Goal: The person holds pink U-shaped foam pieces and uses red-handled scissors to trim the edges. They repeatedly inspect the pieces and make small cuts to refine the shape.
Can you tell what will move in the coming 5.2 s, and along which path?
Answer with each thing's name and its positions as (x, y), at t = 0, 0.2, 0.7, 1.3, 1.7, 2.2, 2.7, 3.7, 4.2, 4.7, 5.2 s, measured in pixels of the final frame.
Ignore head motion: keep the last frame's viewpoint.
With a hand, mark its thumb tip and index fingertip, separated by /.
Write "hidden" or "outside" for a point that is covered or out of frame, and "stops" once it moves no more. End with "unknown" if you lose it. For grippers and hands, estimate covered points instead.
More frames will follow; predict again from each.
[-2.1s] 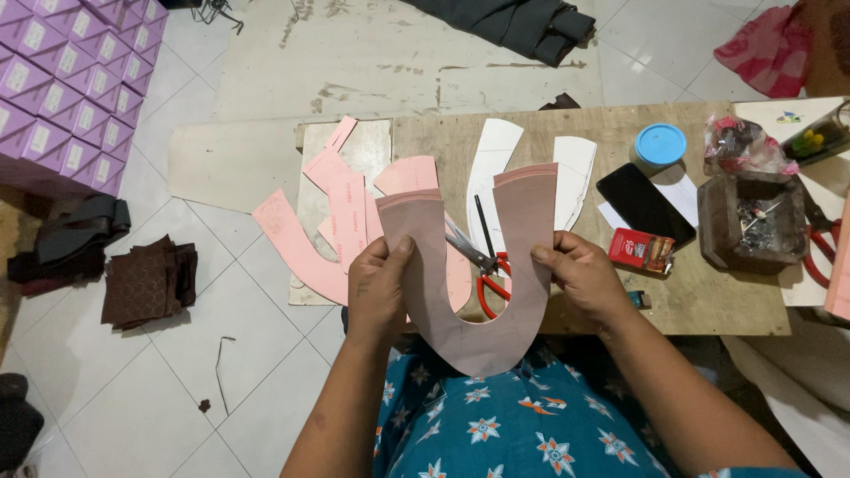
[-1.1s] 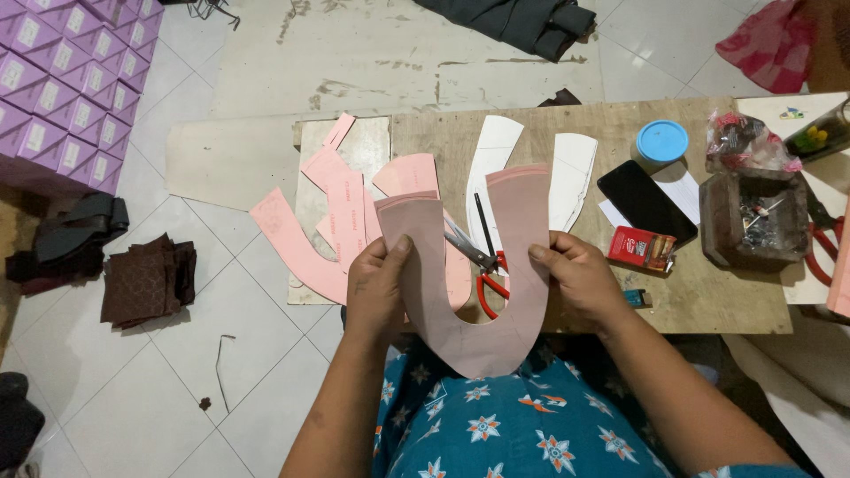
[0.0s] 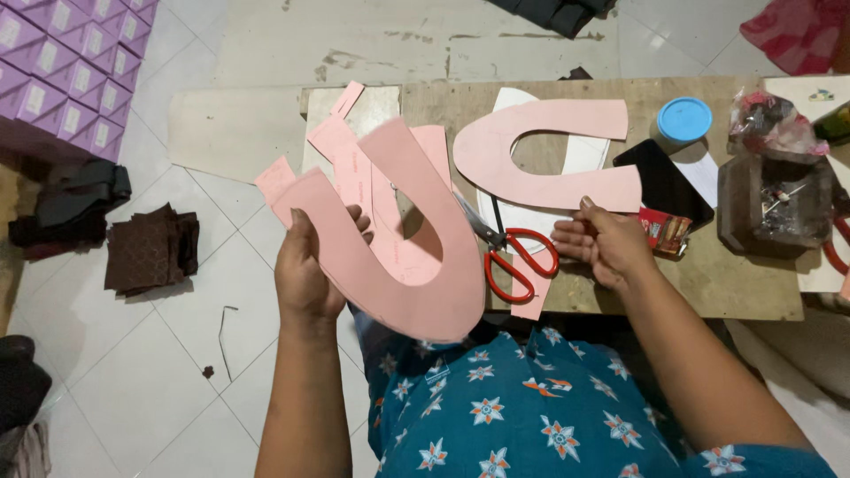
pink U-shaped foam piece: (428, 309) (430, 301) (415, 340) (407, 354) (391, 369) stops
red-handled scissors: (495, 240) (495, 240) (497, 242) (540, 210) (536, 241) (534, 263) (536, 261) (540, 263) (541, 263) (545, 268) (550, 269)
left hand: (292, 214)/(338, 200) (281, 211)/(331, 191) (300, 202)/(362, 191) (360, 213)/(396, 191) (387, 219)/(419, 207) (446, 229)/(476, 222) (449, 231)/(477, 221) (451, 234)/(480, 225) (452, 234)/(479, 225) (451, 239)/(479, 233) (454, 242)/(479, 233)
right hand: (582, 201)/(571, 215) (534, 247)/(540, 245) (509, 275)/(523, 240) (548, 249)/(541, 234) (545, 273)/(534, 245) (539, 303)/(519, 270) (535, 302)/(521, 267) (536, 300)/(518, 269) (540, 301)/(523, 273) (545, 304)/(528, 278) (551, 304)/(533, 283)

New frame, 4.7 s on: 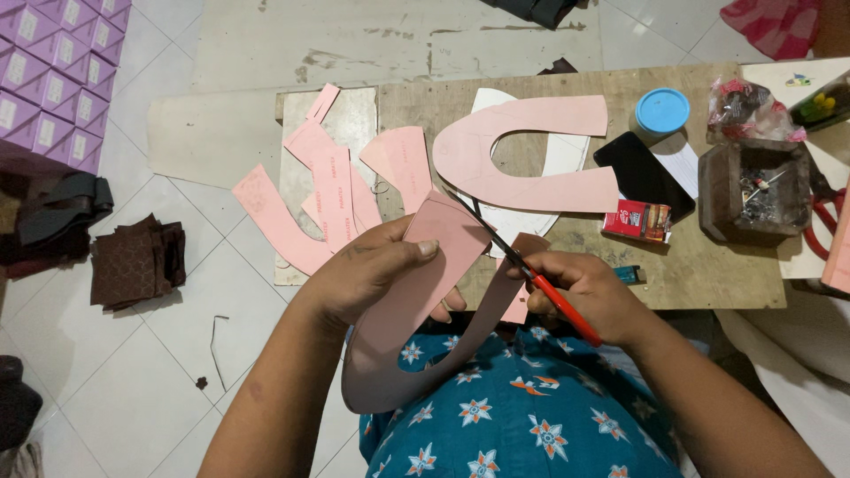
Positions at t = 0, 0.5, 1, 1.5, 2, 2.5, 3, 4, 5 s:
left hand: (430, 244)/(459, 236) (432, 248)/(459, 236) (434, 251)/(460, 242) (446, 262)/(471, 260) (446, 264)/(471, 261) (445, 267)/(470, 268) (446, 270)/(470, 271) (461, 282)/(489, 265) (457, 282)/(487, 267)
right hand: (530, 303)/(514, 277) (537, 302)/(519, 282) (542, 305)/(527, 285) (530, 306)/(523, 281) (539, 306)/(523, 285) (543, 309)/(527, 289) (552, 311)/(532, 288) (547, 310)/(527, 283) (553, 311)/(537, 287)

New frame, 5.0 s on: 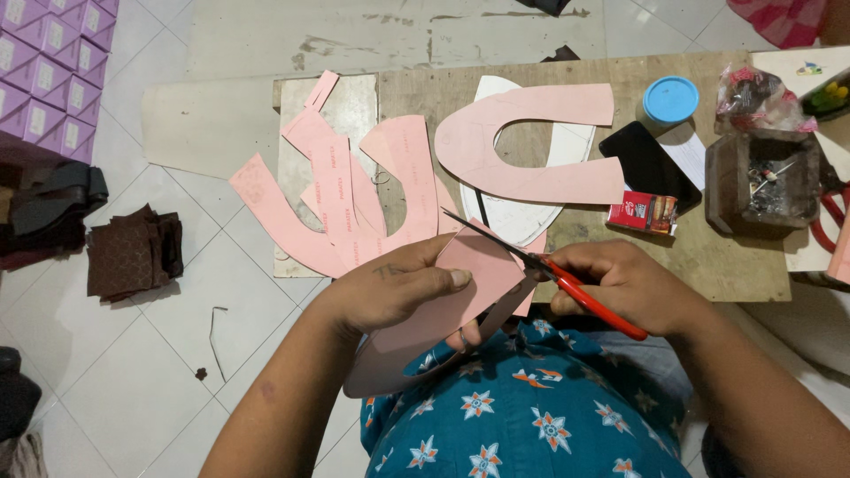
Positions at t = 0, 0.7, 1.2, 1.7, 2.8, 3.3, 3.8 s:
pink U-shaped foam piece: (380, 372) (380, 372) (390, 370) (415, 354) (288, 337) (313, 293) (318, 286)
red-handled scissors: (545, 268) (547, 270) (586, 227) (582, 189) (550, 237) (530, 273) (528, 276)
left hand: (461, 275)/(491, 259) (463, 280)/(493, 265) (445, 247)/(467, 243) (413, 219)/(431, 214) (470, 229)/(457, 228) (459, 233)/(467, 206) (461, 235)/(462, 205)
right hand: (556, 304)/(541, 280) (558, 311)/(550, 292) (570, 263)/(569, 238) (550, 224)/(550, 216) (528, 269)/(524, 245) (531, 309)/(516, 280) (520, 314)/(510, 281)

